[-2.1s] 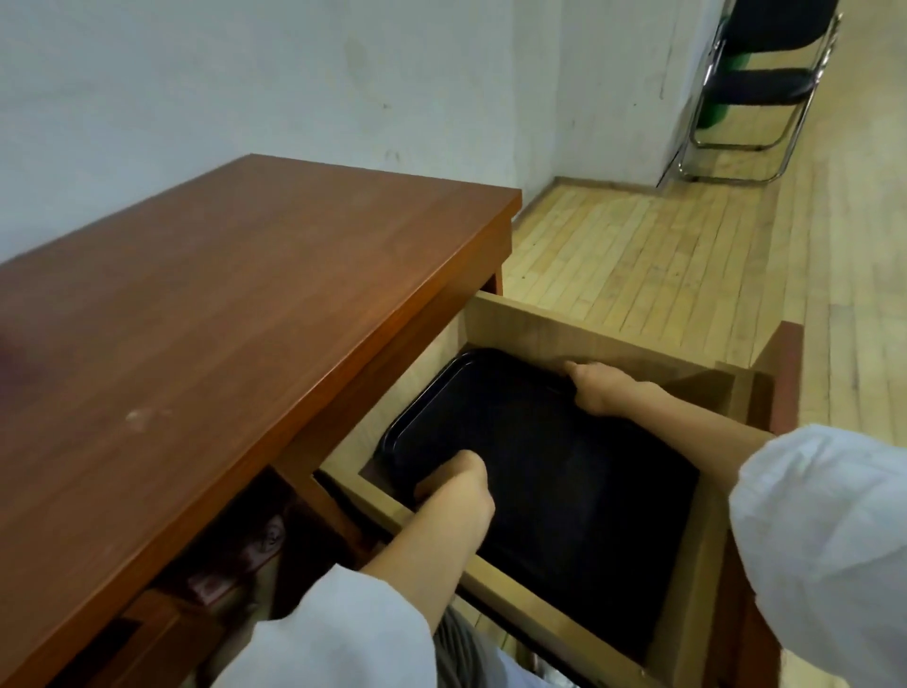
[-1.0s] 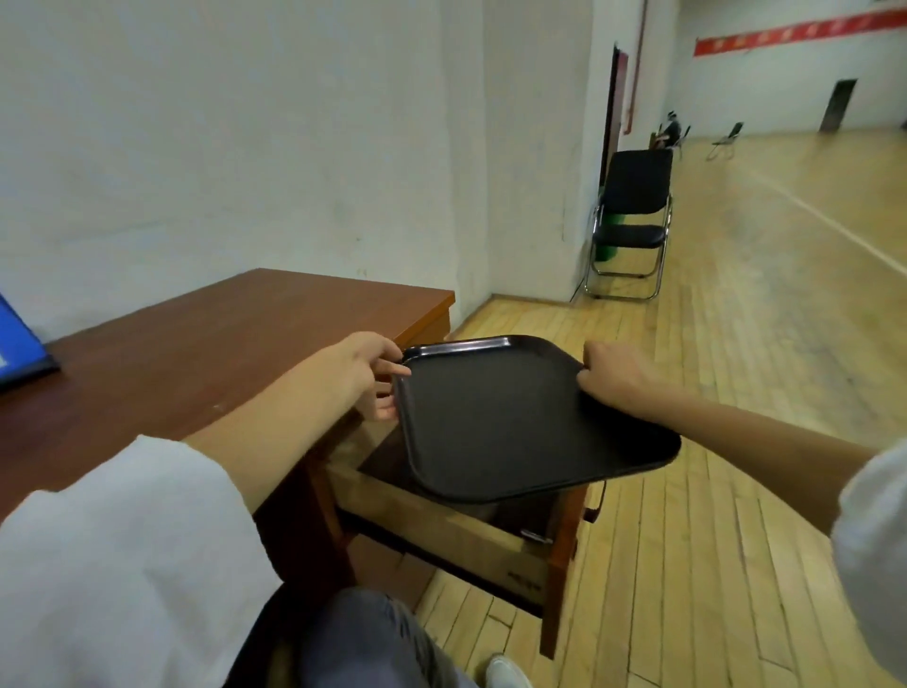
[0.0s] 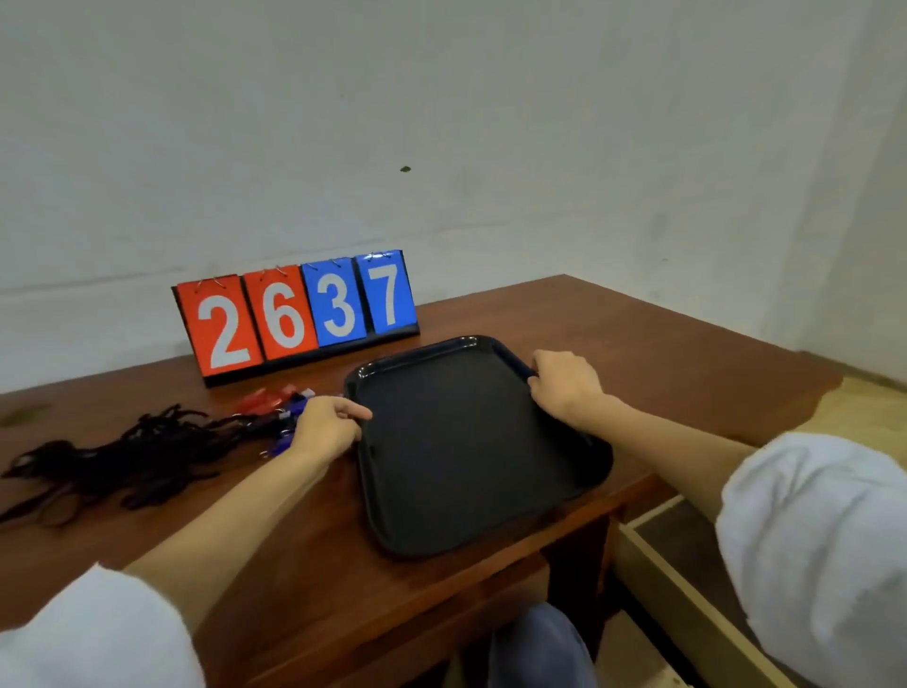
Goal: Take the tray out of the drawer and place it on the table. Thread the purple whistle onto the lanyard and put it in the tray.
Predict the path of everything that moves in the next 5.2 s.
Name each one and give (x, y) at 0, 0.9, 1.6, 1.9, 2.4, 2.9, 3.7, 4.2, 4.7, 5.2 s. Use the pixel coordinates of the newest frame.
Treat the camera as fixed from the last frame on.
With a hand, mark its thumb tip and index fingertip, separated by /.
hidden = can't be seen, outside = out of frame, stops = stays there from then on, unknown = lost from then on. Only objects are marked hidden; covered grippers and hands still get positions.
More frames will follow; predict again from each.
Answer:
black plastic tray: (465, 437) (419, 418) stops
purple whistle with black lanyard: (279, 447) (279, 447) (266, 408) (287, 396) (352, 333) (324, 371) (329, 359) (338, 371) (316, 356) (313, 382)
left hand: (349, 435)/(367, 420) (263, 417)/(277, 411) (275, 403)/(256, 385) (300, 403)/(280, 371) (280, 418)/(275, 412) (231, 381)/(250, 375) (148, 381)/(162, 386) (174, 390)/(162, 361) (250, 393)/(246, 376) (206, 377)/(188, 398)
right hand: (533, 374)/(538, 378) (378, 387)/(378, 380) (290, 381)/(296, 394) (271, 395)/(281, 387) (344, 317)/(329, 332) (307, 352)/(312, 368) (318, 343)/(328, 358) (324, 353)/(341, 368) (304, 338)/(310, 352) (297, 364)/(293, 386)

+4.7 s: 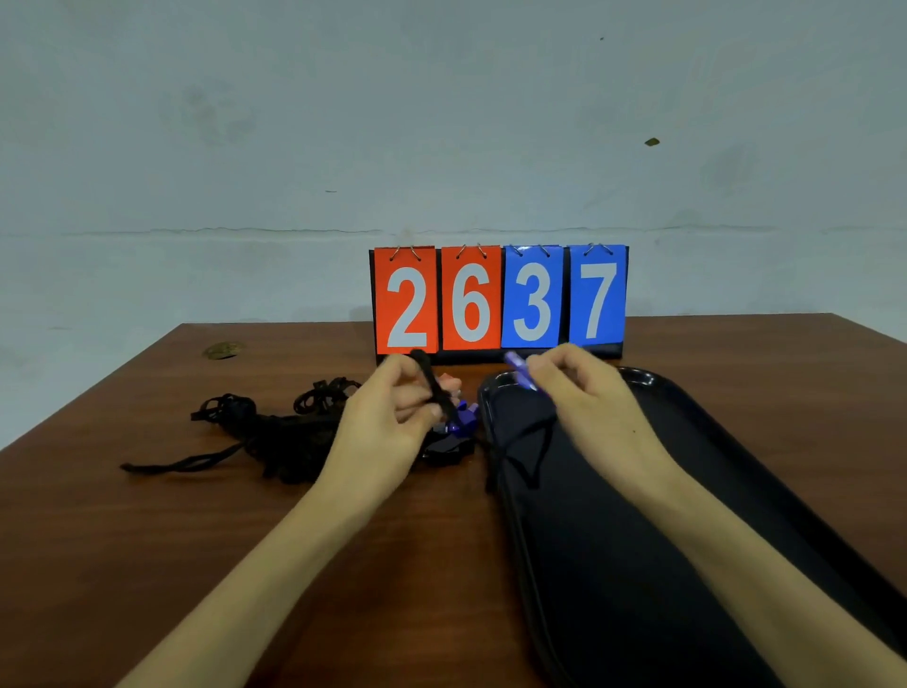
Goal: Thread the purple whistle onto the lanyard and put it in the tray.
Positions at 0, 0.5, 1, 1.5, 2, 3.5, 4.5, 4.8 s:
purple whistle with black lanyard: (523, 373) (513, 408) (547, 351) (483, 385) (597, 317) (555, 320) (539, 326) (547, 340)
left hand: (441, 405)/(442, 384) (397, 373)/(379, 403) (405, 397)/(376, 390) (484, 390)/(500, 382) (552, 353)/(552, 369) (531, 377)/(527, 406) (530, 348)/(546, 360) (553, 373)/(535, 401)
right hand: (529, 352)/(525, 370) (508, 384)/(492, 408) (554, 336)/(538, 338) (496, 392)/(486, 389) (578, 328)/(559, 320) (564, 338)/(585, 326) (548, 348)/(565, 331) (563, 353)/(575, 336)

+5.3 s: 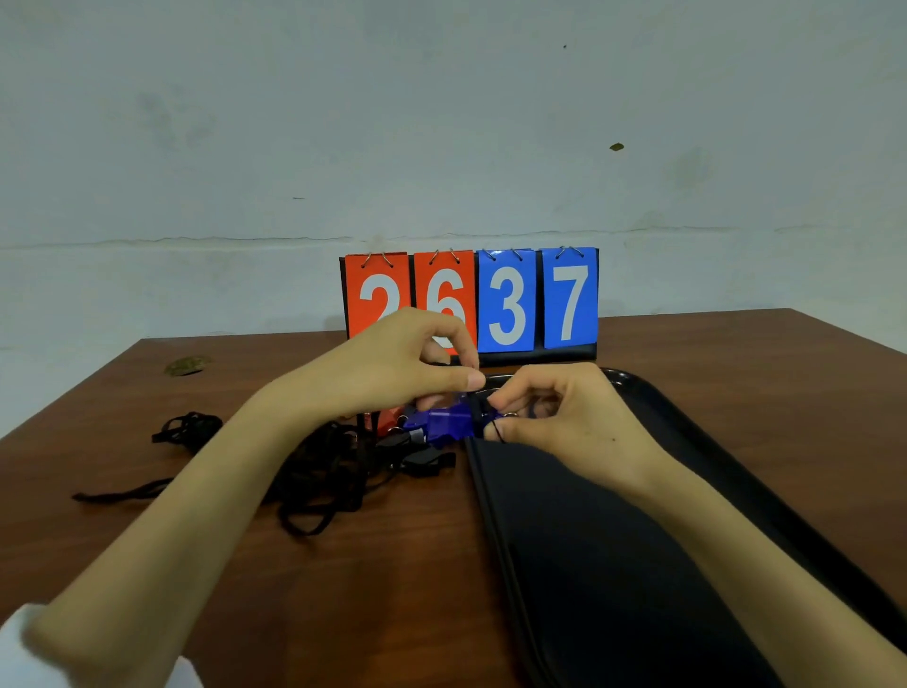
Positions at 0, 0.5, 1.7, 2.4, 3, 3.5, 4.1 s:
purple whistle with black lanyard: (458, 421) (511, 325) (463, 399) (532, 327) (462, 426) (465, 410) (510, 347)
left hand: (490, 371)/(476, 378) (504, 357)/(504, 403) (490, 359)/(470, 378) (507, 353)/(506, 388) (507, 357)/(475, 389) (486, 335)/(450, 381) (499, 368)/(497, 392)
right hand: (486, 428)/(486, 407) (525, 354)/(532, 339) (486, 419)/(491, 398) (544, 351)/(552, 341) (484, 434)/(488, 415) (490, 425)/(494, 407) (530, 363)/(541, 352)

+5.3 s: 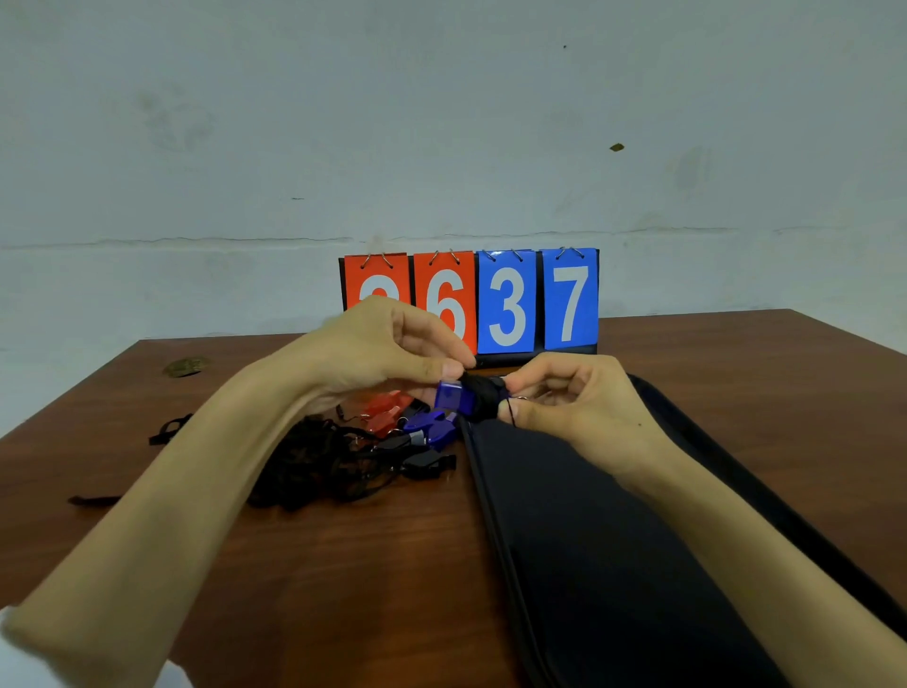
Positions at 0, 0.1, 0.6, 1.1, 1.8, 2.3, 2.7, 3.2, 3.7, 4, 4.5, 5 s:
purple whistle with black lanyard: (471, 397) (467, 405) (502, 380) (501, 398) (494, 416) (494, 414) (492, 431) (485, 420) (491, 423) (531, 396) (514, 407) (514, 407)
purple whistle with black lanyard: (437, 430) (437, 430) (437, 430) (437, 430) (437, 430) (437, 430) (437, 430) (437, 430) (437, 430) (437, 430) (438, 423) (443, 364)
left hand: (460, 376)/(473, 367) (469, 375)/(470, 371) (491, 349)/(503, 344) (487, 388)/(489, 364) (496, 394)/(487, 380) (495, 387)/(502, 386) (484, 396)/(486, 407) (491, 379)/(485, 388) (488, 355)/(480, 359) (422, 401)/(424, 397) (449, 429)/(422, 433) (445, 361)/(435, 360)
right hand: (495, 410)/(500, 387) (492, 415)/(496, 390) (515, 386)/(520, 363) (509, 410)/(514, 388) (510, 412)/(510, 393) (511, 411)/(512, 393) (498, 423)/(491, 404) (492, 422)/(498, 390) (517, 420)/(498, 384) (546, 404)/(546, 370) (521, 379)/(536, 355) (447, 354)/(441, 374)

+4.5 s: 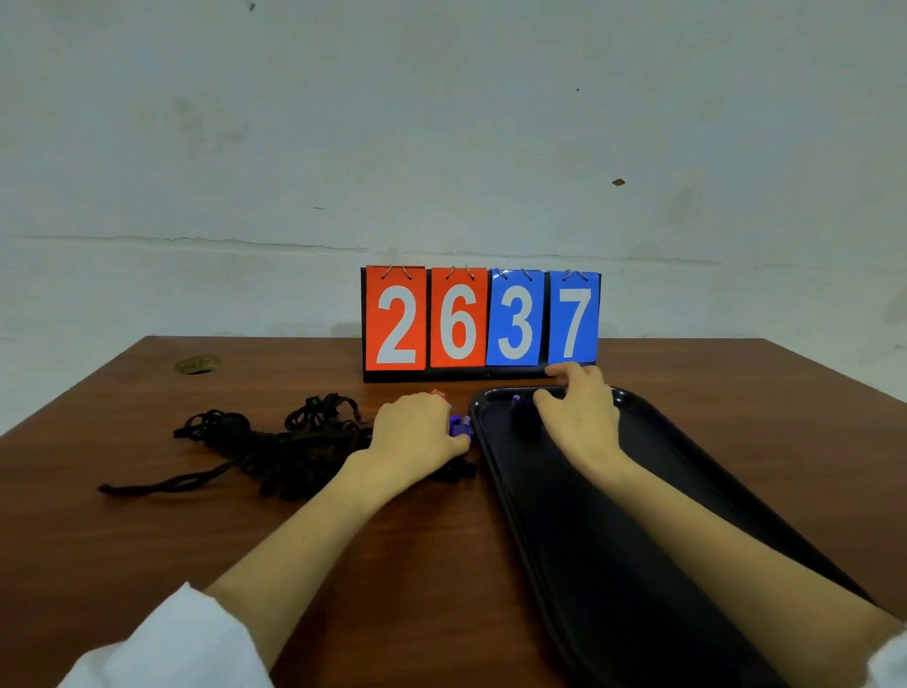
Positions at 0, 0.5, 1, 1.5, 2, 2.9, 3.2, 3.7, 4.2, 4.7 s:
purple whistle with black lanyard: (459, 427) (472, 371) (590, 346) (557, 363) (559, 355) (574, 352) (510, 421) (536, 348) (507, 426) (505, 384)
left hand: (465, 433)/(441, 436) (470, 369)/(460, 367) (438, 401)/(430, 404) (504, 390)/(506, 378) (599, 565)/(564, 467) (540, 415)/(532, 434) (509, 394)/(506, 396) (530, 396)/(527, 414) (521, 393)/(520, 397) (496, 378)/(497, 403)
right hand: (534, 389)/(548, 368) (475, 361)/(466, 380) (592, 334)/(586, 348) (559, 357)/(535, 370) (568, 346)/(547, 352) (576, 367)/(577, 350) (526, 435)/(521, 421) (547, 373)/(551, 363) (523, 439)/(518, 427) (528, 410)/(528, 396)

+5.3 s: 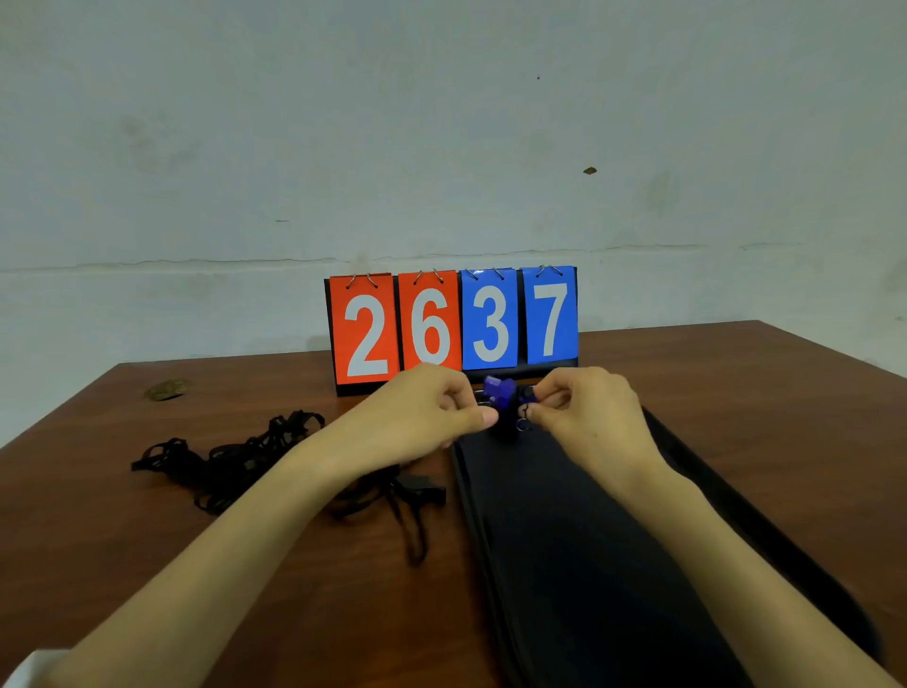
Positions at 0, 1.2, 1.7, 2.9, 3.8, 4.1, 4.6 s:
purple whistle with black lanyard: (503, 393) (523, 351) (467, 443) (503, 357) (490, 398) (497, 402) (489, 421)
left hand: (500, 399)/(481, 419) (482, 372)/(471, 410) (500, 397)/(472, 421) (498, 382)/(494, 369) (478, 375)/(472, 364) (500, 386)/(492, 365) (488, 397)/(488, 391)
right hand: (524, 407)/(527, 393) (532, 374)/(531, 371) (480, 447)/(479, 433) (513, 386)/(504, 387) (492, 412)/(503, 393) (492, 411)/(501, 394) (489, 427)/(490, 414)

